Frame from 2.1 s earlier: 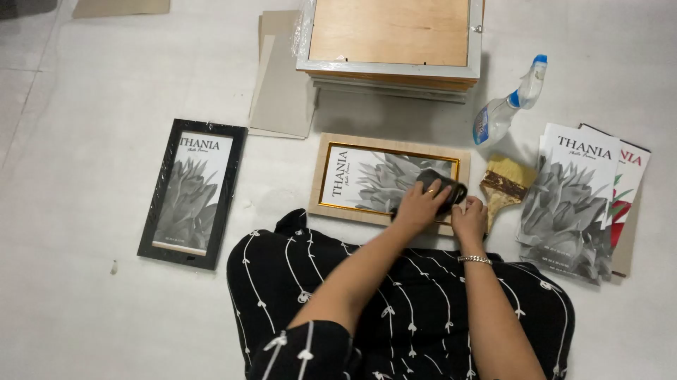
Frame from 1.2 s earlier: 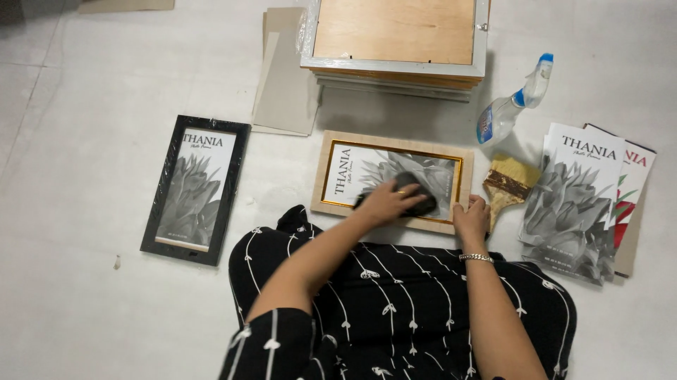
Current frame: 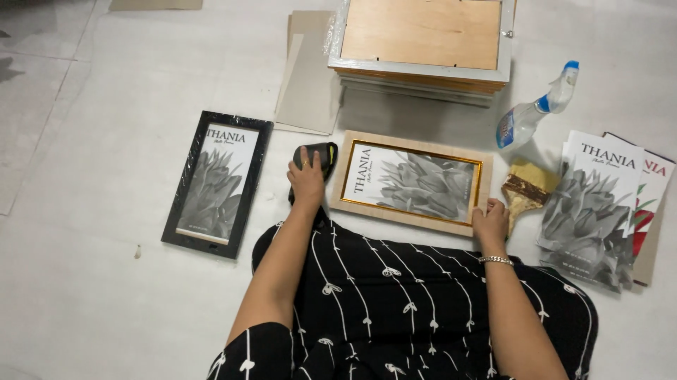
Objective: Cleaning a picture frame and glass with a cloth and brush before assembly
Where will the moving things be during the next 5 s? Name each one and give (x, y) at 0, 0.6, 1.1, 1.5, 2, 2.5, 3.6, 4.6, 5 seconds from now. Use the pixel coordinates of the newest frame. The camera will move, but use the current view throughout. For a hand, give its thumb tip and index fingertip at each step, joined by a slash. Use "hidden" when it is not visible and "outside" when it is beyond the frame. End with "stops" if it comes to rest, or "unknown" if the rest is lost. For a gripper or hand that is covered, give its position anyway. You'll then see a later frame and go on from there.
beige picture frame with gold inner trim: (411, 183) (420, 183) (430, 178) (435, 184) (438, 184) (441, 194) (253, 188) (207, 182) (211, 185)
left hand: (319, 173)/(317, 154) (364, 184)/(345, 165) (352, 165)/(349, 154) (343, 145)/(348, 149) (340, 145)/(349, 146) (336, 164)/(339, 174) (199, 238)/(194, 228) (202, 247)/(186, 250) (206, 247)/(189, 252)
right hand: (475, 208)/(490, 201) (486, 208)/(498, 198) (505, 202)/(510, 196) (530, 194)/(520, 197) (543, 202)/(526, 185) (547, 208)/(533, 216) (370, 149)/(371, 144) (282, 125)/(278, 120) (277, 139)/(278, 126)

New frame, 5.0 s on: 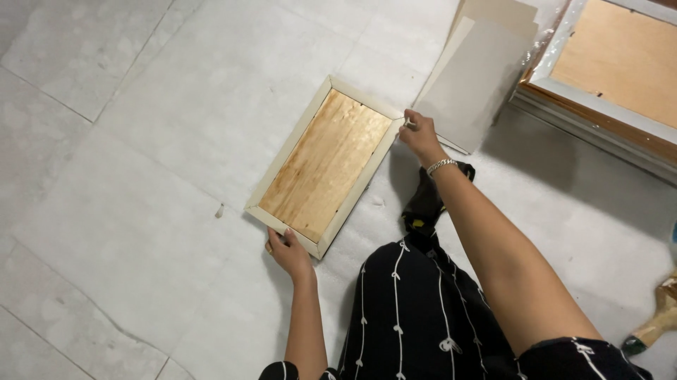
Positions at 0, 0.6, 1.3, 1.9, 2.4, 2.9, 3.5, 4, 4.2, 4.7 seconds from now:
beige picture frame with gold inner trim: (326, 166) (326, 160) (343, 186) stops
silver-grey picture frame with wooden back: (629, 65) (629, 65) (625, 55) (658, 65) (605, 203) (544, 222) (564, 245) (584, 256) stops
wide wooden paintbrush: (663, 311) (663, 311) (663, 311) (663, 311) (663, 311) (663, 311) (663, 311) (672, 288) outside outside
left hand: (292, 227)/(271, 226) (311, 214)/(287, 207) (511, 70)/(487, 66) (514, 76)/(500, 65) (463, 203)/(460, 186) (434, 203)/(428, 191) (447, 217)/(439, 202) (459, 243)/(441, 194) (461, 245)/(449, 193) (461, 244)/(450, 191)
right hand: (398, 130)/(402, 114) (568, 206)/(559, 196) outside outside outside (613, 301)/(620, 295) (593, 308)/(594, 311) (621, 315)/(646, 317) (631, 314)/(650, 313) outside

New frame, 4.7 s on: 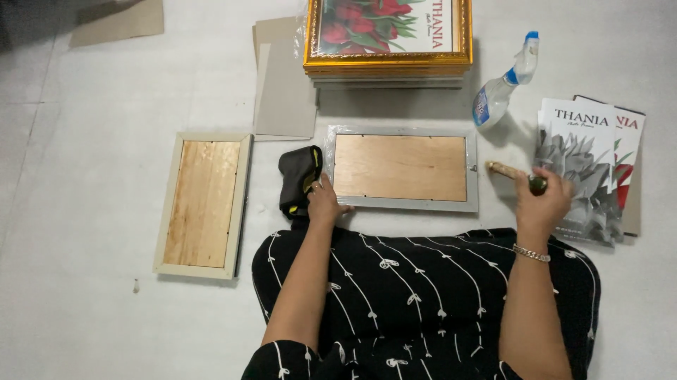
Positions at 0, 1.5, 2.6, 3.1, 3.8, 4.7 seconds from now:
wide wooden paintbrush: (515, 175) (432, 181) (321, 195) (411, 207) (309, 188) (314, 120)
left hand: (351, 210)/(322, 173) (354, 200)/(320, 171) (296, 166)/(312, 168) stops
right hand: (519, 175)/(533, 173) (483, 174)/(485, 164) (352, 202)/(353, 189) (506, 210)/(503, 197) (355, 183)/(355, 177) (347, 127)/(347, 109)

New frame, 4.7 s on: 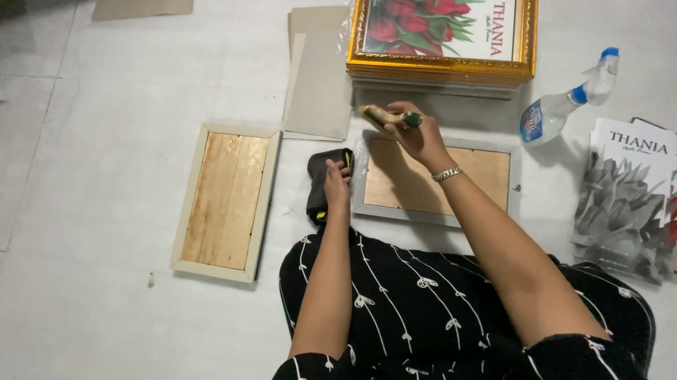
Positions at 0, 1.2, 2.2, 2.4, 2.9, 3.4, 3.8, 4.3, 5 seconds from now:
wide wooden paintbrush: (384, 118) (433, 139) (505, 155) (424, 144) (397, 141) (534, 148) (538, 225) (399, 198) (401, 130)
right hand: (385, 124)/(387, 105) (438, 149)/(441, 137) (500, 163)/(510, 153) (430, 151)/(434, 138) (402, 147)/(400, 134) (535, 146)/(539, 141) (532, 218)/(534, 214) (402, 206)/(401, 197) (400, 130)/(405, 119)

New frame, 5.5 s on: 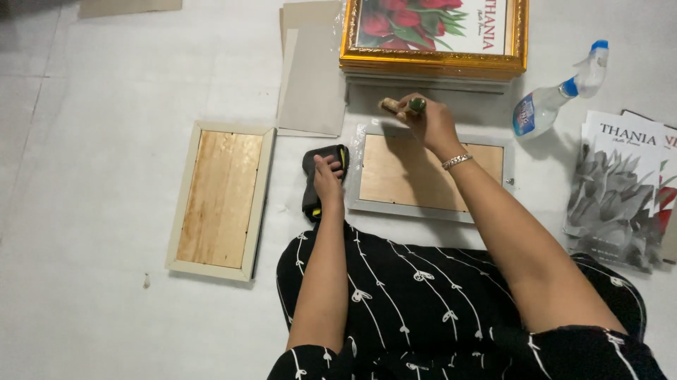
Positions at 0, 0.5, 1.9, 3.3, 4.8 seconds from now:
wide wooden paintbrush: (399, 108) (436, 112) (488, 192) (474, 128) (379, 184)
right hand: (399, 115)/(400, 105) (435, 112)/(437, 101) (495, 185)/(484, 183) (472, 123)/(476, 115) (373, 178)/(371, 170)

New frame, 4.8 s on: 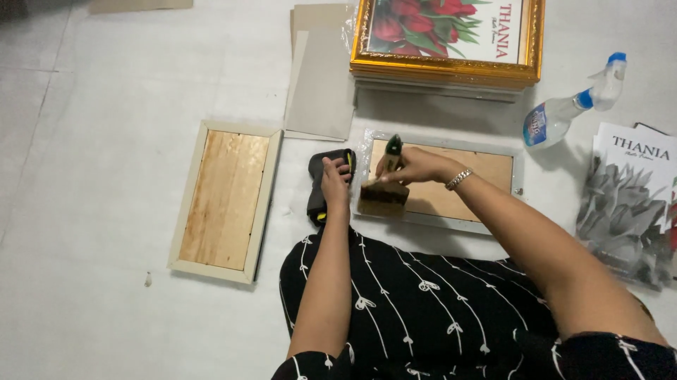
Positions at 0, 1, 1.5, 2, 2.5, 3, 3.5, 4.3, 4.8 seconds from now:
wide wooden paintbrush: (386, 187) (563, 172) (385, 168) (536, 189) (408, 189) (526, 200) (417, 183) (391, 162) (527, 163)
right hand: (380, 181)/(379, 173) (568, 168)/(574, 172) (388, 163)/(393, 159) (540, 186)/(546, 188) (414, 187)/(418, 180) (533, 207)/(534, 197) (424, 182)/(427, 172) (396, 160)/(400, 151) (525, 151)/(531, 158)

